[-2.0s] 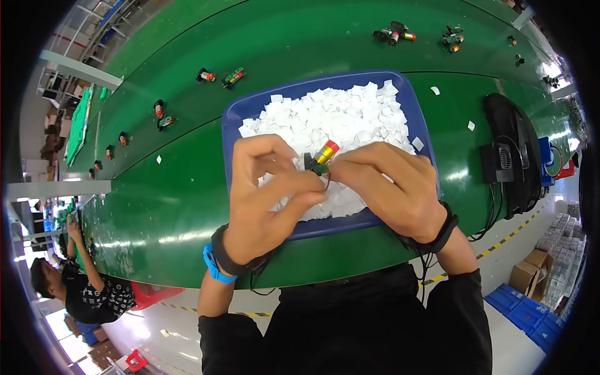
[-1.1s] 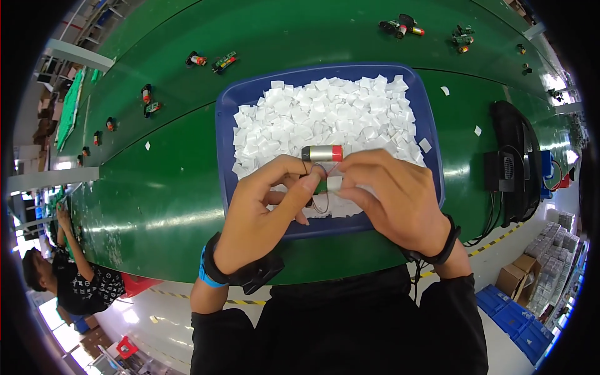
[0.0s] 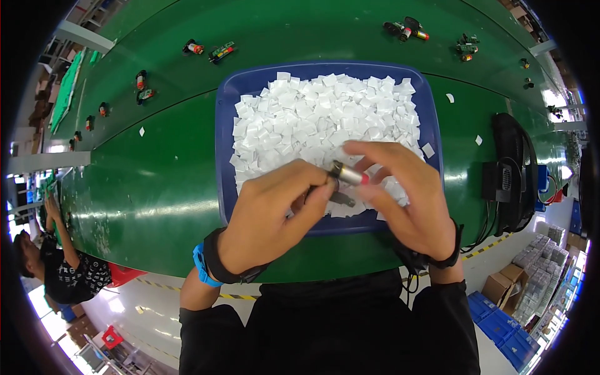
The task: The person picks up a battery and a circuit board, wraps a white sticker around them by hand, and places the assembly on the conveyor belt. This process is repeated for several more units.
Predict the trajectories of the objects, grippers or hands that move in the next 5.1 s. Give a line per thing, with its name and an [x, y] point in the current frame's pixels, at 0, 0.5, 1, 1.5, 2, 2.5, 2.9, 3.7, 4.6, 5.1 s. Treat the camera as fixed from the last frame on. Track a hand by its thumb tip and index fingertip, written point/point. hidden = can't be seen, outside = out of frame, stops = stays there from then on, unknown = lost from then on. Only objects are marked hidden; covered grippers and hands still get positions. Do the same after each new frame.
battery and circuit board assembly: [345, 181] [345, 188] [327, 190] [332, 179] [342, 188] [338, 185] [341, 209] [291, 18] stops
battery and circuit board assembly: [397, 31] [397, 31] [397, 31] [397, 31] [397, 31] [397, 31] [397, 31] [397, 31] [366, 127] [332, 177]
left hand: [325, 189]/[323, 182] [325, 203]/[327, 183] [326, 204]/[332, 178] [329, 198]/[325, 164] [337, 212]/[339, 168] [334, 206]/[339, 170] [328, 220]/[341, 196] [305, 32]/[294, 29] [349, 115]/[354, 119] [326, 201]/[332, 163]
right hand: [359, 182]/[361, 156] [351, 204]/[363, 180] [355, 203]/[352, 197] [353, 208]/[370, 186] [352, 207]/[354, 184] [348, 210]/[351, 186] [341, 231]/[341, 196] [372, 180]/[382, 162] [380, 170]/[393, 146] [348, 187]/[360, 167]

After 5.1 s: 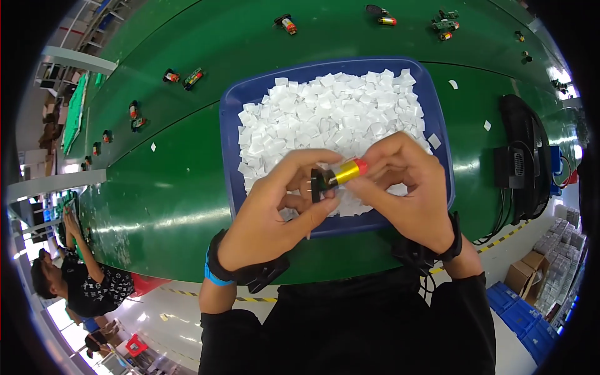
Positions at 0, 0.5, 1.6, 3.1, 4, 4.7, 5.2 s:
battery and circuit board assembly: [336, 177] [333, 177] [341, 180] [332, 199] [337, 194] [335, 194] [323, 204]
left hand: [331, 202]/[334, 164] [328, 199]/[320, 181] [327, 194]/[329, 181] [313, 182]/[318, 173] [331, 215]/[336, 182] [331, 211]/[327, 175] [334, 221]/[335, 187]
right hand: [352, 186]/[362, 165] [351, 186]/[356, 171] [346, 195]/[350, 168] [348, 205]/[341, 196] [355, 199]/[350, 193] [346, 212]/[352, 191] [344, 227]/[347, 192]

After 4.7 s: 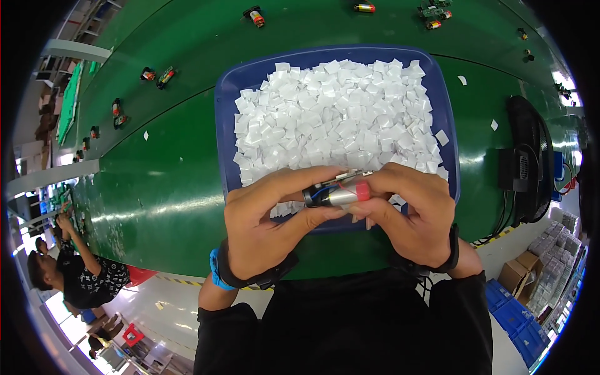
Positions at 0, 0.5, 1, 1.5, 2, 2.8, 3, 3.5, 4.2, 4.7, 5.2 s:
battery and circuit board assembly: [337, 191] [324, 202] [334, 206] [221, 50] [215, 49] [208, 49] stops
battery and circuit board assembly: [364, 7] [364, 7] [364, 7] [364, 7] [364, 7] [242, 47] [206, 126] [327, 178] [343, 184] [334, 168] [332, 159]
left hand: [333, 209]/[329, 171] [336, 221]/[338, 184] [332, 224]/[342, 196] [238, 43]/[231, 50] outside [212, 38]/[236, 38] [189, 84]/[207, 75] [308, 209]/[312, 205] [335, 206]/[323, 168] [333, 197]/[317, 165] [327, 187]/[310, 154]
right hand: [349, 211]/[357, 189] [346, 226]/[351, 191] [345, 236]/[351, 197] [361, 343]/outside [390, 332]/outside outside outside [344, 190]/[340, 143] [355, 191]/[350, 155] [357, 182]/[359, 164] [381, 167]/[377, 140]

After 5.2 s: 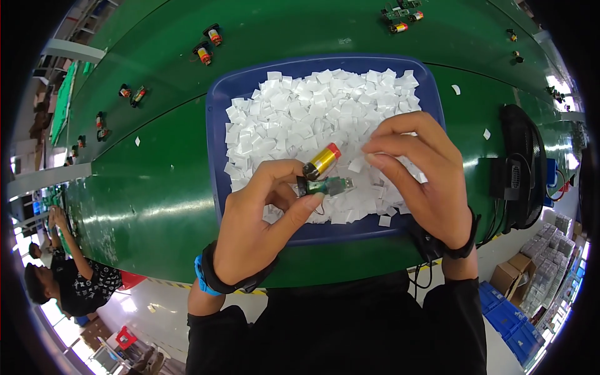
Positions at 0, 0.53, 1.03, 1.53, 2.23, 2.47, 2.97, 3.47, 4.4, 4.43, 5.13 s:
battery and circuit board assembly: [322, 173] [330, 196] [325, 216] [321, 237] [327, 218] [325, 211] [322, 191] [324, 208] [318, 209] [319, 211] [317, 215]
left hand: [317, 202]/[301, 169] [320, 211]/[314, 190] [314, 221]/[314, 210] [308, 206]/[320, 207] [316, 226]/[331, 203] [320, 229]/[331, 194] [321, 214]/[320, 180] [322, 226]/[321, 185] [317, 225]/[323, 190] [317, 227]/[324, 192] [323, 230]/[328, 202]
right hand: [372, 183]/[368, 157] [345, 199]/[340, 173] [344, 222]/[339, 206] [338, 249]/[337, 249] [344, 229]/[339, 224] [347, 213]/[345, 211] [354, 215]/[367, 195] [341, 223]/[349, 199] [342, 227]/[350, 201] [340, 226]/[348, 201] [337, 234]/[339, 213]

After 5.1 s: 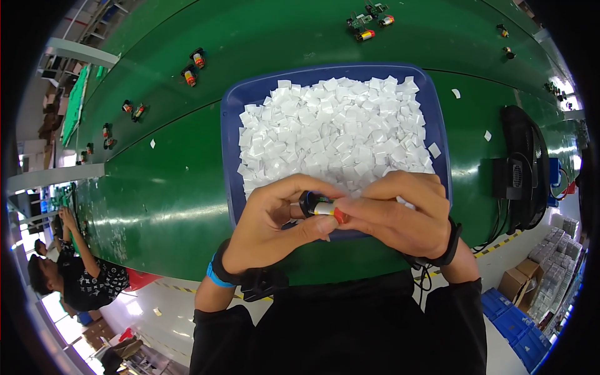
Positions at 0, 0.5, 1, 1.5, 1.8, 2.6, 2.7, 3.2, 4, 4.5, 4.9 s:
battery and circuit board assembly: [323, 207] [267, 33] [260, 37] [251, 43] stops
battery and circuit board assembly: [361, 29] [361, 29] [356, 28] [350, 162] [355, 154] [323, 170] [327, 174] [320, 166] [327, 200] [329, 211] [324, 214]
left hand: [329, 220]/[334, 197] [289, 41]/[277, 36] [340, 27]/[332, 17] [326, 184]/[325, 180] [318, 194]/[316, 174] [319, 201]/[314, 174] [321, 205]/[317, 177] [323, 206]/[316, 174] [316, 208]/[319, 198] [316, 194]/[327, 200] [314, 187]/[323, 197]
right hand: [342, 226]/[343, 203] [356, 183]/[362, 140] [365, 164]/[369, 133] [363, 187]/[363, 174] [371, 183]/[374, 172] [361, 186]/[371, 165] [351, 198]/[355, 185] [375, 163]/[372, 144] [345, 211]/[334, 188] [345, 229]/[341, 205] [341, 230]/[336, 212]

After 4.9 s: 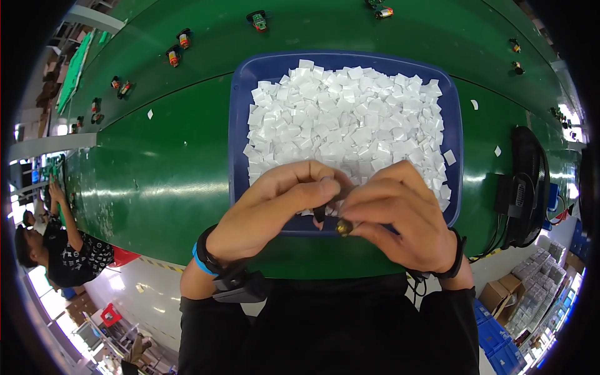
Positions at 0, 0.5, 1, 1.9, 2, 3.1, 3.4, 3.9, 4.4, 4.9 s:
battery and circuit board assembly: [335, 215] [348, 186] [340, 189] [350, 176] [348, 173] [367, 188] [368, 194] [271, 23] [278, 16] outside
battery and circuit board assembly: [381, 9] [381, 9] [381, 9] [381, 9] [381, 9] [381, 9] [381, 9] [381, 9] [354, 4] [368, 155]
left hand: [329, 185]/[335, 195] [332, 196]/[346, 168] [325, 205]/[345, 175] [343, 199]/[346, 163] [338, 193]/[338, 155] [343, 204]/[344, 170] [335, 194]/[338, 179] [285, 11]/[268, 9] [335, 10]/[324, 1] [358, 196]/[355, 183]
right hand: [350, 233]/[351, 215] [364, 206]/[363, 195] [374, 204]/[367, 195] [377, 192]/[391, 179] [378, 193]/[394, 176] [357, 211]/[360, 197] [368, 208]/[379, 178] [372, 191]/[388, 141] [378, 181]/[397, 130] [380, 183]/[389, 165]

